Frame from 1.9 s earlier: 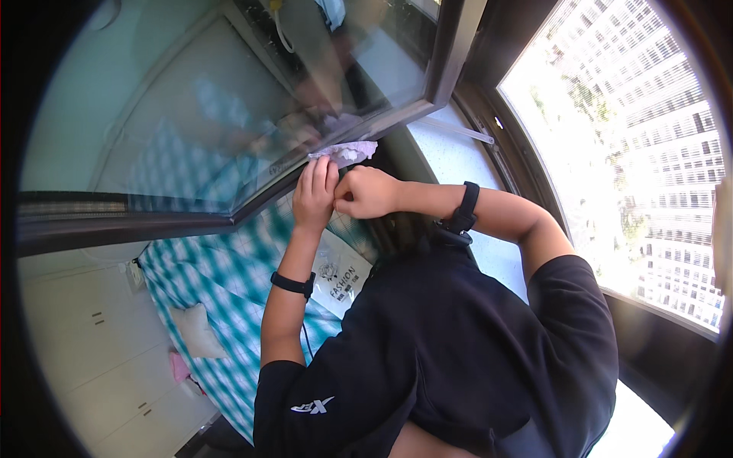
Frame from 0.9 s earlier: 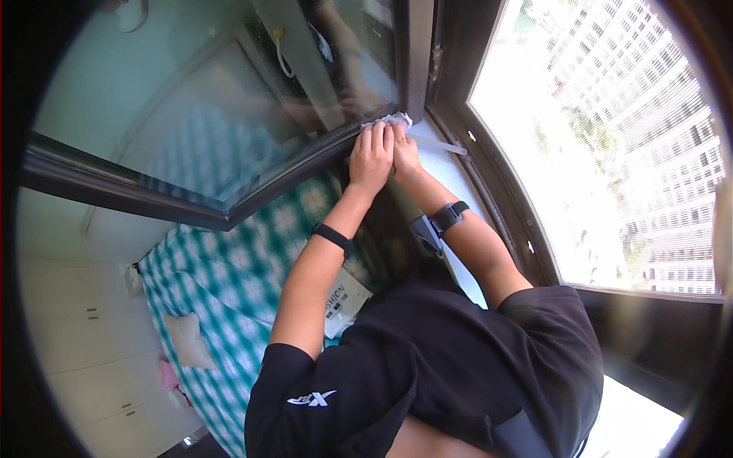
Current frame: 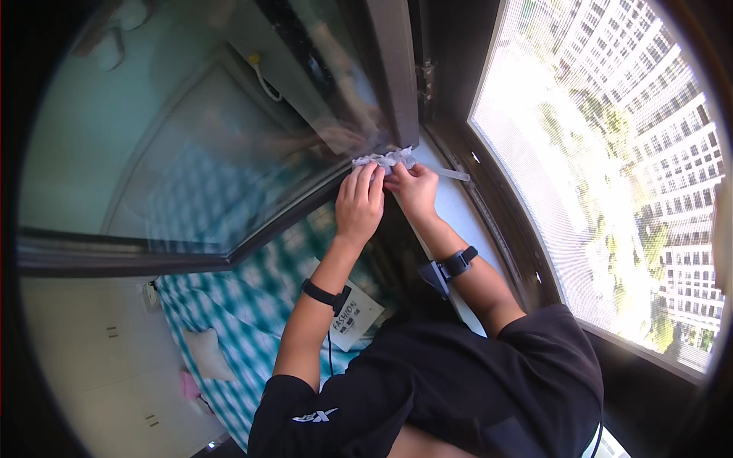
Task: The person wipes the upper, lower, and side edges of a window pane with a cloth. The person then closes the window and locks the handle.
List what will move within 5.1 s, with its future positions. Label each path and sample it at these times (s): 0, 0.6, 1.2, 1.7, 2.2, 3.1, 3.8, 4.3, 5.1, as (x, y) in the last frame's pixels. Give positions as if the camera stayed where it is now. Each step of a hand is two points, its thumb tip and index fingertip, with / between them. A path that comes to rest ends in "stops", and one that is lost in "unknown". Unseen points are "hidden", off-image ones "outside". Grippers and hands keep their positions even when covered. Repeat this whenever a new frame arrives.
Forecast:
light purple cloth: (387, 159) (420, 153) (406, 125) (401, 41) hidden hidden (332, 257) (299, 245) hidden
left hand: (379, 181)/(381, 164) (404, 169)/(409, 153) (390, 177)/(387, 146) (406, 136)/(397, 91) (391, 117)/(364, 75) (196, 179)/(148, 181) (328, 257)/(321, 239) (290, 246)/(279, 238) (231, 231)/(233, 233)
right hand: (395, 156)/(393, 163) (418, 151)/(417, 151) (395, 134)/(413, 120) (376, 52)/(424, 18) unknown

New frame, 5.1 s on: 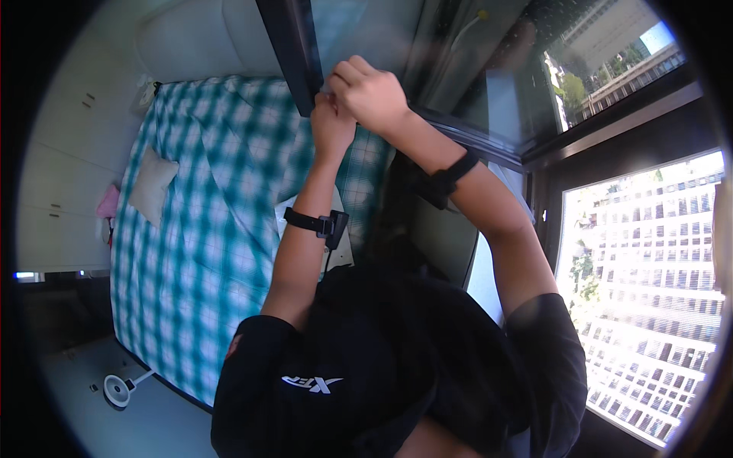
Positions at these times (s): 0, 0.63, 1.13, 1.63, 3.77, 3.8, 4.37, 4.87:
light purple cloth: hidden hidden (482, 171) (461, 187) (496, 152) (485, 145) (305, 122) (562, 159)
left hand: (349, 87)/(339, 91) (531, 161)/(531, 168) (481, 175)/(489, 166) (444, 187)/(461, 186) (361, 151)/(366, 150) (357, 149)/(362, 148) (293, 146)/(290, 139) (247, 82)/(258, 75)
right hand: (342, 93)/(341, 85) (534, 144)/(530, 135) (468, 211)/(465, 197) (460, 217)/(462, 202) (495, 150)/(496, 151) (484, 147)/(485, 145) (308, 133)/(310, 126) (551, 162)/(572, 163)

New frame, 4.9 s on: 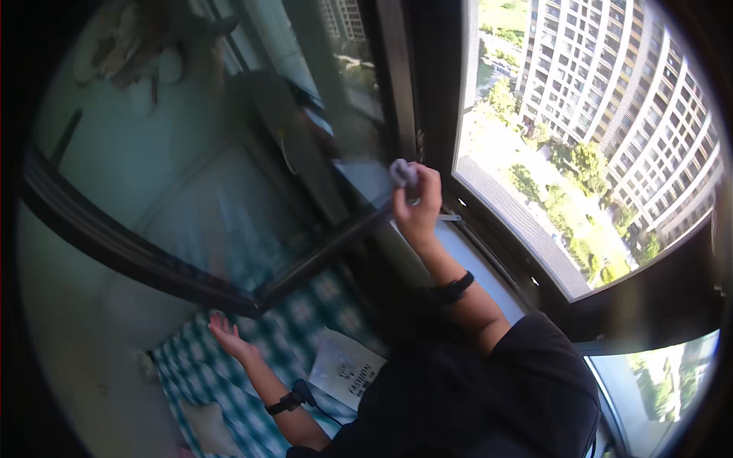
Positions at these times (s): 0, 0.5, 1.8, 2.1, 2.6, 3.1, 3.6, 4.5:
light purple cloth: (403, 174) (408, 167) hidden hidden (392, 68) (403, 118) (403, 141) (408, 192)
dark-framed glass window sash: (218, 126) (177, 71) (208, 136) (225, 159) (228, 169) (212, 165) (214, 156) (217, 158)
left hand: (209, 323)/(212, 311) (183, 301)/(187, 287) (177, 300)/(181, 286) (168, 299)/(176, 282) (167, 301)/(186, 282) stops
right hand: (401, 185)/(411, 167) (403, 169)/(410, 155) outside (417, 21)/(416, 16) (403, 78)/(397, 72) (410, 139)/(416, 122) (410, 159)/(417, 141) (415, 200)/(416, 188)

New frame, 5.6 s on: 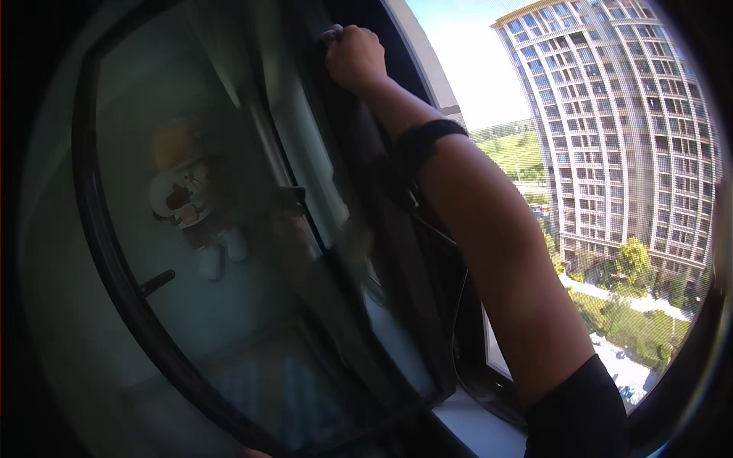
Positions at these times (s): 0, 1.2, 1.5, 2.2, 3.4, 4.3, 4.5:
light purple cloth: (334, 33) (88, 247) (128, 295) (123, 215) (149, 286) (99, 117) hidden
dark-framed glass window sash: (240, 223) (251, 256) (261, 251) (230, 251) (222, 229) (225, 203) (229, 232)
left hand: (238, 439)/(246, 432) (229, 432)/(242, 425) (232, 426)/(252, 431) (209, 397)/(230, 410) (203, 390)/(225, 410) (227, 390)/(242, 389) (224, 392)/(240, 389)
right hand: (328, 37)/(339, 43) (92, 234)/(84, 235) (132, 280)/(123, 288) (140, 201)/(132, 208) (164, 296)/(159, 297) (104, 110)/(97, 112) (98, 153)/(92, 152)

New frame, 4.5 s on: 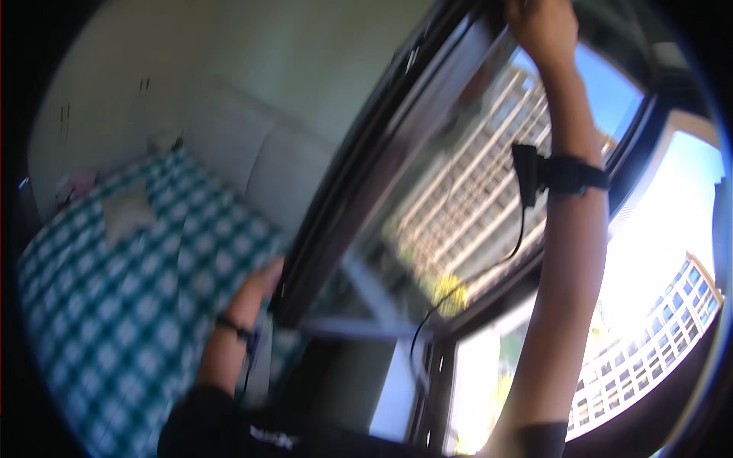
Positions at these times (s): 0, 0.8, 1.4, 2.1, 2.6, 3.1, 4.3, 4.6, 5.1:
light purple cloth: hidden hidden (286, 351) (338, 284) (320, 288) (293, 326) (302, 332) (310, 330) (315, 341)
dark-framed glass window sash: (475, 183) (413, 244) (403, 282) (404, 281) (403, 275) (401, 277) (333, 259) (337, 262) (366, 300)
left hand: (300, 252)/(313, 265) (311, 241)/(326, 257) (309, 241)/(324, 254) (307, 241)/(323, 250) (304, 239)/(320, 248) (306, 238)/(319, 248) (286, 239)/(312, 269) (286, 240)/(315, 272) (293, 253)/(310, 256)
right hand: outside (288, 329)/(287, 318) (290, 355)/(294, 349) (330, 285)/(341, 286) (316, 285)/(327, 285) (291, 327)/(301, 324) (305, 342)/(311, 330) (307, 338)/(316, 329) (310, 344)/(313, 338)

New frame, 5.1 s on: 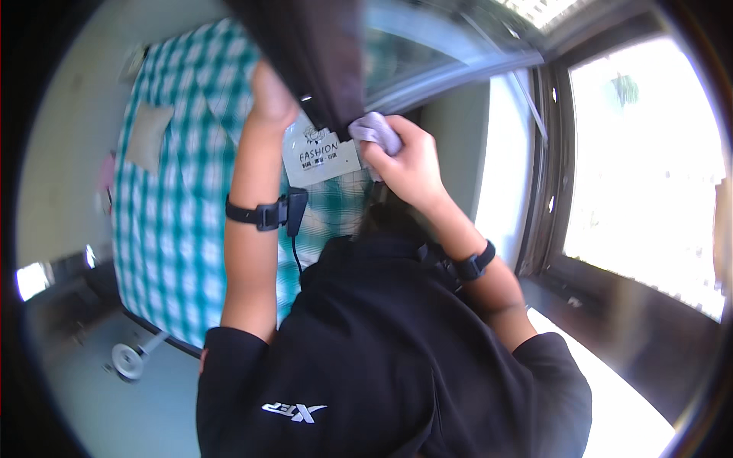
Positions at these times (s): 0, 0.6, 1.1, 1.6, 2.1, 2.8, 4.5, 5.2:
light purple cloth: (376, 132) (414, 189) (338, 166) (390, 101) hidden hidden (356, 163) (341, 143)
dark-framed glass window sash: (424, 40) (440, 38) (440, 38) hidden hidden hidden (423, 40) (385, 110)
left hand: (274, 41)/(304, 26) (318, 184)/(316, 183) (358, 193)/(330, 157) (391, 134)/(361, 110) unknown
right hand: (371, 140)/(372, 127) (410, 184)/(408, 178) (394, 193)/(388, 180) (487, 115)/(526, 23) (478, 132)/(496, 52) (420, 132)/(477, 39) (479, 66)/(495, 0) (411, 94)/(454, 7)

